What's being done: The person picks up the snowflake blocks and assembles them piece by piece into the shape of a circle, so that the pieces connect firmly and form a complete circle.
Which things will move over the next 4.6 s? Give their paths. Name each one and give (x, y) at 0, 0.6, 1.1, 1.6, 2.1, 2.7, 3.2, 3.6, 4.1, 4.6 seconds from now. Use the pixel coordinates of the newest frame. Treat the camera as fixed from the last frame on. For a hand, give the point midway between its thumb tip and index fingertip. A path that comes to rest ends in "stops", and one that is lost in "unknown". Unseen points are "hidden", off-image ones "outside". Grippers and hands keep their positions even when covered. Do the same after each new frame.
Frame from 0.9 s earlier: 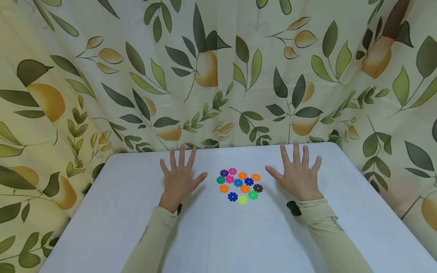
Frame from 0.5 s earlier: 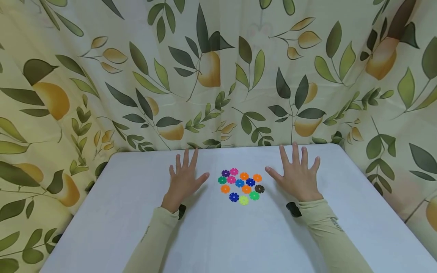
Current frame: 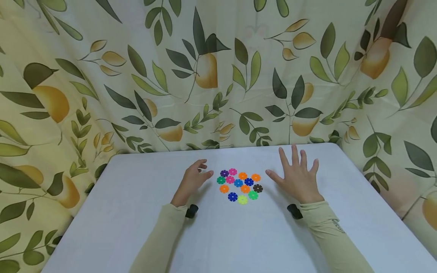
dark green snowflake block: (221, 180) (222, 180) (219, 180) (213, 174) (214, 175) (217, 176) (221, 178) (223, 179) (228, 181) (229, 181)
brown snowflake block: (258, 188) (258, 188) (258, 188) (258, 188) (257, 187) (261, 187) (257, 181) (246, 181) (236, 181) (235, 181)
left hand: (218, 165) (229, 179) (226, 178) (220, 172) (220, 173) (223, 175) (228, 179) (231, 181) (235, 182) (236, 184)

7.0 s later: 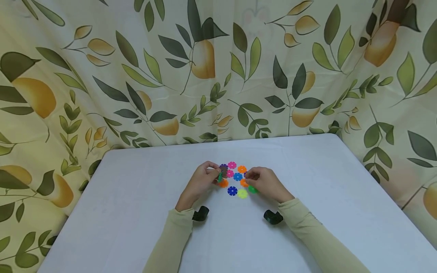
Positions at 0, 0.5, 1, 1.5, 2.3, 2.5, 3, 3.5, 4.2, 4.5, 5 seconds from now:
dark green snowflake block: (220, 177) (221, 178) (225, 184) (228, 187) (228, 188) (228, 187) (229, 188) (224, 186) (219, 184) (222, 186) (221, 189)
brown snowflake block: (224, 171) (225, 172) (228, 177) (232, 182) (234, 185) (234, 185) (235, 186) (229, 182) (221, 178) (224, 180) (224, 184)
bright green snowflake block: (252, 189) (255, 188) (259, 183) (251, 179) (243, 181) (242, 180) (241, 182) (234, 175) (223, 171) (225, 173) (227, 176)
left hand: (227, 169) (231, 170) (233, 173) (239, 178) (241, 179) (242, 178) (244, 179) (238, 174) (228, 170) (230, 173) (232, 176)
right hand: (253, 180) (263, 189) (267, 182) (259, 180) (251, 182) (251, 182) (250, 184) (243, 175) (240, 193) (240, 192) (247, 187)

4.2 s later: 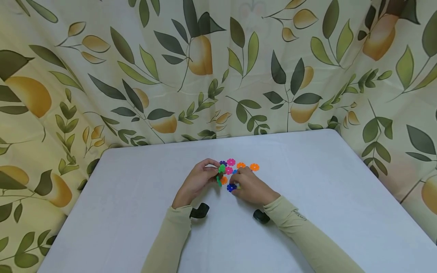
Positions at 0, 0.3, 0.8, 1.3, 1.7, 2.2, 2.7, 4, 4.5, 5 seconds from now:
dark green snowflake block: (218, 181) (221, 183) (220, 187) (221, 188) (222, 191) (223, 191) (224, 194) (224, 192) (228, 201) (229, 206)
brown snowflake block: (220, 175) (223, 177) (223, 181) (225, 183) (227, 186) (228, 186) (226, 189) (224, 186) (226, 195) (228, 198)
bright green snowflake block: (222, 168) (224, 170) (226, 174) (231, 178) (233, 180) (233, 180) (230, 182) (224, 178) (226, 185) (228, 188)
dark blue snowflake block: (231, 187) (231, 186) (237, 186) (244, 178) (242, 179) (240, 180) (236, 178) (227, 172) (230, 178) (232, 181)
lime yellow snowflake block: (243, 191) (243, 191) (243, 191) (243, 191) (243, 191) (243, 191) (243, 191) (248, 189) (252, 184) (251, 178)
left hand: (227, 168) (229, 170) (231, 173) (235, 175) (237, 177) (237, 179) (239, 176) (233, 171) (236, 177) (240, 180)
right hand: (239, 190) (239, 189) (246, 184) (251, 175) (249, 176) (247, 176) (242, 174) (254, 190) (260, 182) (258, 177)

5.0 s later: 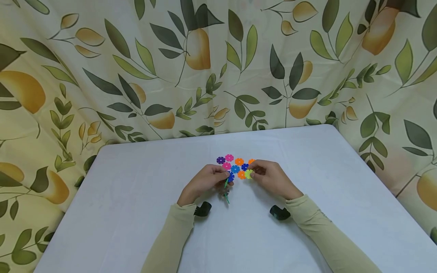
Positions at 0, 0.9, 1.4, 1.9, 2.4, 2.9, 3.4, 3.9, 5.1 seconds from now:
dark green snowflake block: (227, 202) (228, 202) (230, 201) (228, 202) (229, 204) (225, 205) (223, 207) (225, 207) (236, 209)
brown snowflake block: (226, 194) (227, 195) (227, 194) (223, 194) (224, 196) (221, 196) (221, 197) (222, 198) (229, 203)
bright green snowflake block: (226, 184) (229, 185) (228, 185) (225, 186) (225, 186) (223, 189) (223, 190) (225, 190) (226, 195)
dark blue snowflake block: (231, 177) (234, 180) (232, 179) (227, 178) (227, 181) (227, 183) (228, 185) (229, 185) (226, 188)
lime yellow snowflake block: (249, 174) (239, 176) (236, 174) (229, 172) (229, 174) (231, 177) (233, 178) (236, 180) hidden
right hand: (256, 173) (247, 177) (244, 175) (248, 174) (251, 177) (258, 175) (255, 173) (251, 175) (253, 165)

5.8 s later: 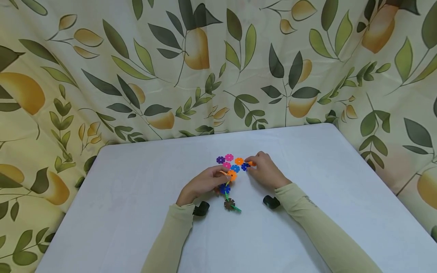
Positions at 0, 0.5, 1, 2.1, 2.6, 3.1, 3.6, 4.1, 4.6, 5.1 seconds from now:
brown snowflake block: (229, 204) (231, 207) (231, 207) (232, 208) (233, 209) (234, 211) (232, 211) (228, 213) stops
bright green snowflake block: (227, 196) (227, 199) (227, 199) (228, 201) (229, 202) (230, 204) (227, 204) (223, 207) stops
dark blue snowflake block: (225, 190) (225, 191) (224, 192) (225, 194) (225, 195) (226, 196) (223, 197) (218, 200) stops
lime yellow snowflake block: (227, 183) (227, 184) (226, 184) (227, 186) (227, 187) (228, 188) (225, 188) (218, 193) stops
orange snowflake block: (232, 176) (231, 177) (230, 178) (231, 179) (231, 180) (231, 182) (229, 184) (219, 187) stops
dark blue snowflake block: (245, 166) (248, 170) (250, 173) (245, 175) (239, 178) (237, 179) (232, 179) (225, 179) stops
left hand: (239, 177) (238, 178) (237, 178) (238, 181) (239, 181) (239, 182) (236, 182) (231, 181) stops
right hand: (254, 166) (257, 172) (259, 173) (254, 176) (247, 178) (245, 180) (241, 179) (239, 167) (241, 168) (248, 171)

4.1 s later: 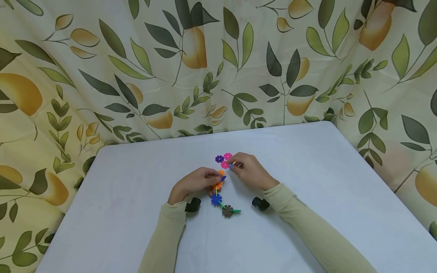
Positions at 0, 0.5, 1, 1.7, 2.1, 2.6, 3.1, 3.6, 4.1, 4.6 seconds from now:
lime yellow snowflake block: (216, 192) (215, 192) (216, 193) (217, 191) (217, 191) (217, 191) (216, 192) (211, 197) stops
orange snowflake block: (218, 186) (217, 187) (218, 187) (220, 187) (220, 187) (221, 187) (218, 189) (211, 190) stops
light blue snowflake block: (231, 167) (233, 167) (239, 170) (237, 171) (231, 173) (231, 174) (227, 176) (219, 177) stops
orange snowflake block: (221, 174) (221, 174) (221, 174) (221, 174) (221, 174) (221, 174) (221, 174) (221, 174) (223, 174) (231, 175)
right hand: (237, 166) (240, 167) (247, 169) (247, 171) (241, 173) (240, 174) (236, 176) (230, 168) (231, 175) (241, 176)

